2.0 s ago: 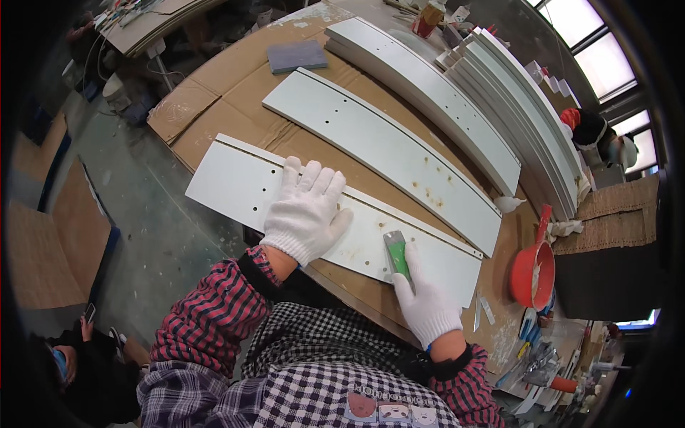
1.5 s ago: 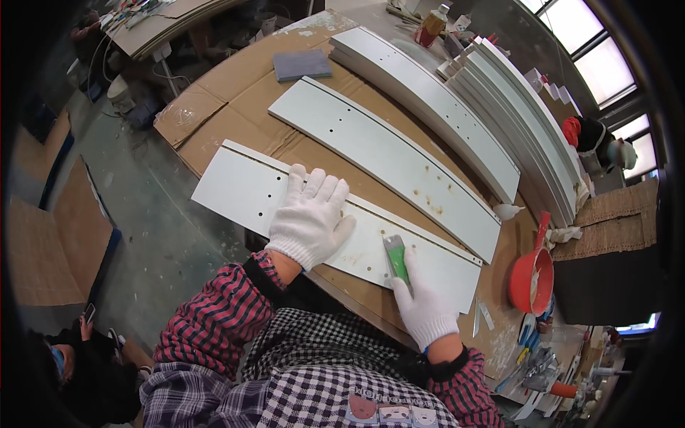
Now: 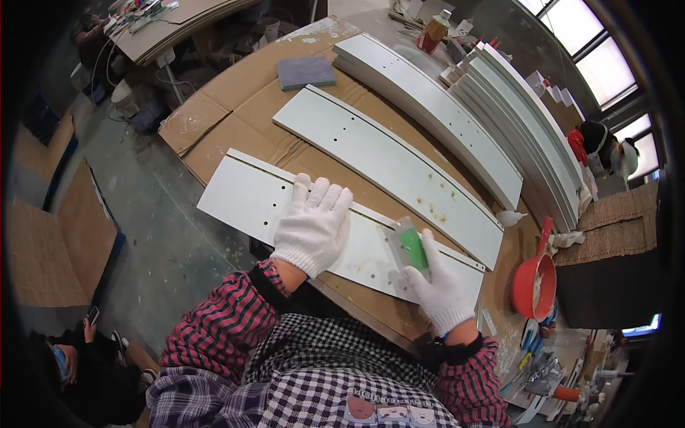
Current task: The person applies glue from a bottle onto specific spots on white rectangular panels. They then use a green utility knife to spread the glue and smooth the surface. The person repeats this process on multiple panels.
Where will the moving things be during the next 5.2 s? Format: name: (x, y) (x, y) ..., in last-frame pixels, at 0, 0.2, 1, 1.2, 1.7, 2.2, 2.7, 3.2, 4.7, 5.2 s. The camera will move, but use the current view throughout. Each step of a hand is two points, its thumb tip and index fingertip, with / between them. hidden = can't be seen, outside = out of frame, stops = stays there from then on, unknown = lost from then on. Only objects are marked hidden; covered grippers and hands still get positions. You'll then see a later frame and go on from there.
white grooved panel: (345, 235) (345, 235) (340, 255) (349, 254) (352, 243) (333, 261) (346, 264) stops
white grooved panel: (396, 169) (396, 169) (396, 169) (396, 169) (396, 169) (396, 169) (396, 169) (389, 189) (386, 202) (388, 200)
green utility knife: (411, 245) (443, 282) (481, 272) (505, 273) (507, 268) (466, 293) (469, 255) (463, 266) (441, 262) (427, 234)
left hand: (343, 217)/(345, 194) (344, 220)/(346, 197) (205, 212)/(199, 201) (192, 207)/(188, 191) (202, 199)/(195, 181) (209, 196)/(191, 178) (299, 160)/(297, 121) (379, 191)/(376, 145) (371, 207)/(380, 151) (371, 208)/(380, 151)
right hand: (407, 277)/(428, 239) (436, 307)/(454, 269) (470, 294)/(472, 286) (482, 294)/(482, 281) (481, 294)/(481, 279) (456, 312)/(460, 294) (461, 281)/(476, 250) (469, 291)/(473, 265) (450, 283)/(449, 256) (438, 264)/(440, 233)

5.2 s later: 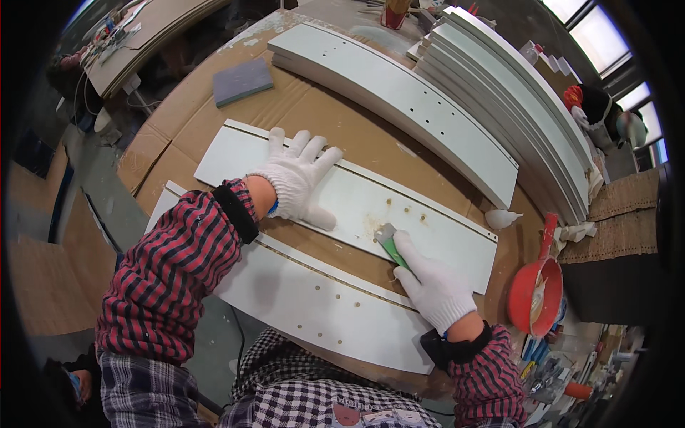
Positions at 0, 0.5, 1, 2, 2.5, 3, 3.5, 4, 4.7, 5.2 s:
green utility knife: (393, 246) (409, 270) (404, 261) (382, 257) (402, 259) (395, 228) (394, 218) (397, 246) (396, 232) (393, 225)
left hand: (324, 221)/(329, 153) (328, 220)/(332, 154) (327, 221)/(330, 153) (331, 215)/(331, 154) (332, 215)/(333, 154) (330, 214)/(330, 153) (332, 211)/(331, 151) (334, 220)/(344, 168) stops
right hand: (407, 281)/(410, 243) (414, 295)/(415, 257) (409, 284)/(409, 246) (392, 285)/(394, 248) (403, 280)/(407, 241) (399, 253)/(406, 215) (396, 243)/(405, 209) (397, 262)/(406, 228) (395, 244)/(404, 210) (393, 241)/(402, 211)

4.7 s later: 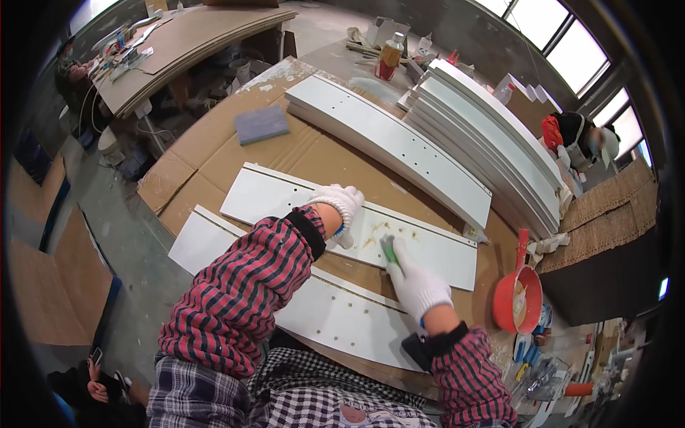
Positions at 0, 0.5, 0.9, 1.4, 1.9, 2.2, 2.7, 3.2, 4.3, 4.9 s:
white grooved panel: (353, 226) (349, 224) (348, 227) (347, 225) (346, 226) (346, 227) (346, 226) (343, 231) (335, 234) (335, 235)
green utility knife: (390, 254) (387, 248) (388, 250) (388, 254) (386, 231) (389, 248) (389, 231) (410, 255) (384, 248) (392, 258)
left hand: (340, 246)/(347, 207) (340, 245)/(348, 206) (342, 245)/(350, 207) (341, 245)/(346, 206) (342, 248)/(348, 208) (344, 246)/(349, 208) (343, 248)/(348, 207) (326, 261)/(350, 211) (316, 267)/(344, 208) (315, 265)/(342, 209)
right hand: (389, 263)/(395, 235) (388, 261)/(394, 237) (388, 255)/(396, 231) (388, 257)/(396, 234) (384, 245)/(392, 222) (389, 257)/(396, 231) (387, 244)/(396, 223) (411, 274)/(412, 239) (392, 264)/(387, 234) (396, 272)/(392, 241)

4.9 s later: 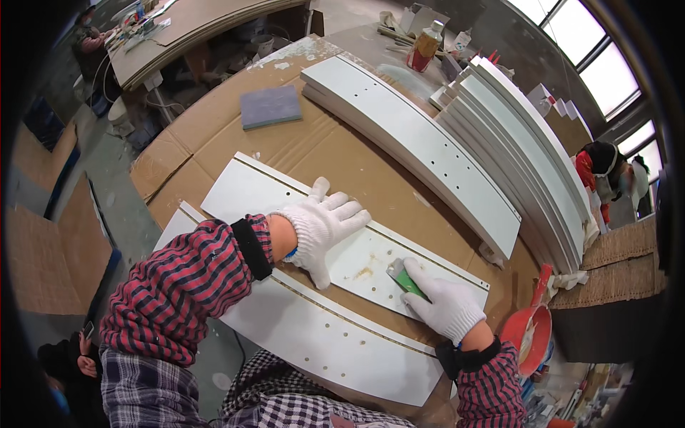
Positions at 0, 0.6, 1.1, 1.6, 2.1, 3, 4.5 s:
white grooved panel: (345, 245) (344, 244) (348, 241) (347, 240) (349, 233) (355, 228) (349, 228)
green utility knife: (406, 280) (406, 279) (413, 281) (409, 290) (401, 271) (396, 271) (418, 272)
left hand: (317, 278)/(357, 216) (318, 277)/(358, 214) (327, 278)/(363, 214) (326, 274)/(361, 211) (330, 273)/(360, 209) (339, 272)/(364, 210) (350, 277)/(380, 213)
right hand: (407, 297)/(409, 261) (406, 295)/(414, 255) (410, 298)/(419, 262) (407, 296)/(416, 264) (398, 281)/(413, 252) (394, 275)/(414, 245) (412, 281)/(428, 253)

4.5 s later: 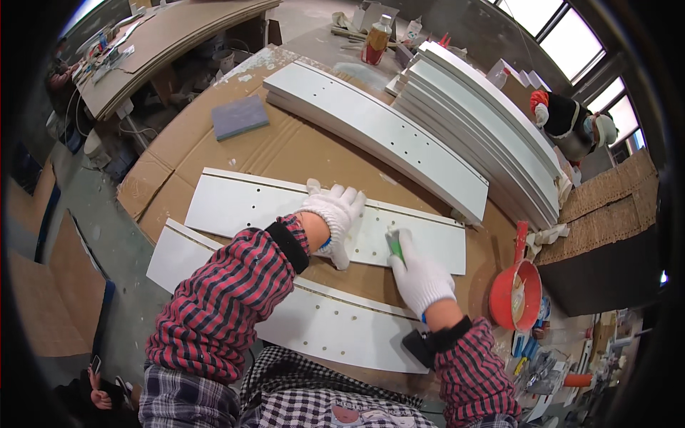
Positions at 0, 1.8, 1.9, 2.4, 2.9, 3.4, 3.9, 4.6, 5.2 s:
green utility knife: (396, 247) (482, 295) (486, 290) (478, 306) stops
left hand: (335, 263)/(354, 200) (212, 248)/(202, 206) (204, 255)/(193, 215) (325, 292)/(337, 227) (308, 223)/(297, 170) (151, 210)/(154, 194) (167, 240)/(159, 227) (196, 250)/(178, 216) (268, 226)/(267, 192)
right hand: (393, 258)/(404, 231) (470, 309)/(485, 278) (478, 303)/(493, 274) (520, 310)/(521, 291) (505, 328)/(510, 307) (356, 265)/(365, 227) (420, 276)/(432, 252) (339, 256)/(337, 237) (362, 210)/(376, 210)

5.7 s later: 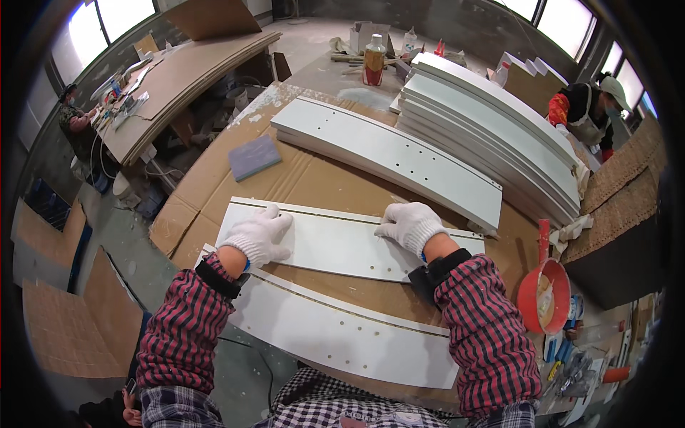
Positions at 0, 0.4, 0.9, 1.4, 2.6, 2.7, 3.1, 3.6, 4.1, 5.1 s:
white grooved panel: (348, 243) (349, 243) (355, 241) (356, 241) (349, 243) (351, 243) (350, 244) (362, 243) stops
green utility knife: (497, 314) (497, 314) (497, 314) (496, 311) (416, 283) (419, 286) (401, 298) (481, 311) (489, 324) (489, 324)
left hand: (283, 255)/(284, 223) (284, 255)/(281, 227) (291, 258)/(293, 212) (314, 265)/(315, 206) (315, 266)/(316, 208) (316, 266)/(316, 208) (314, 267)/(315, 208) (318, 270)/(324, 218) (325, 250)/(353, 261) (279, 244)/(265, 236)
right hand: (376, 232)/(389, 229) (386, 219)/(388, 213) (492, 337)/(508, 323) (495, 333)/(507, 327) (442, 306)/(436, 277) (442, 307)/(435, 279) (428, 322)/(423, 289) (494, 324)/(493, 308) (368, 334)/(349, 282) (541, 299)/(541, 296)

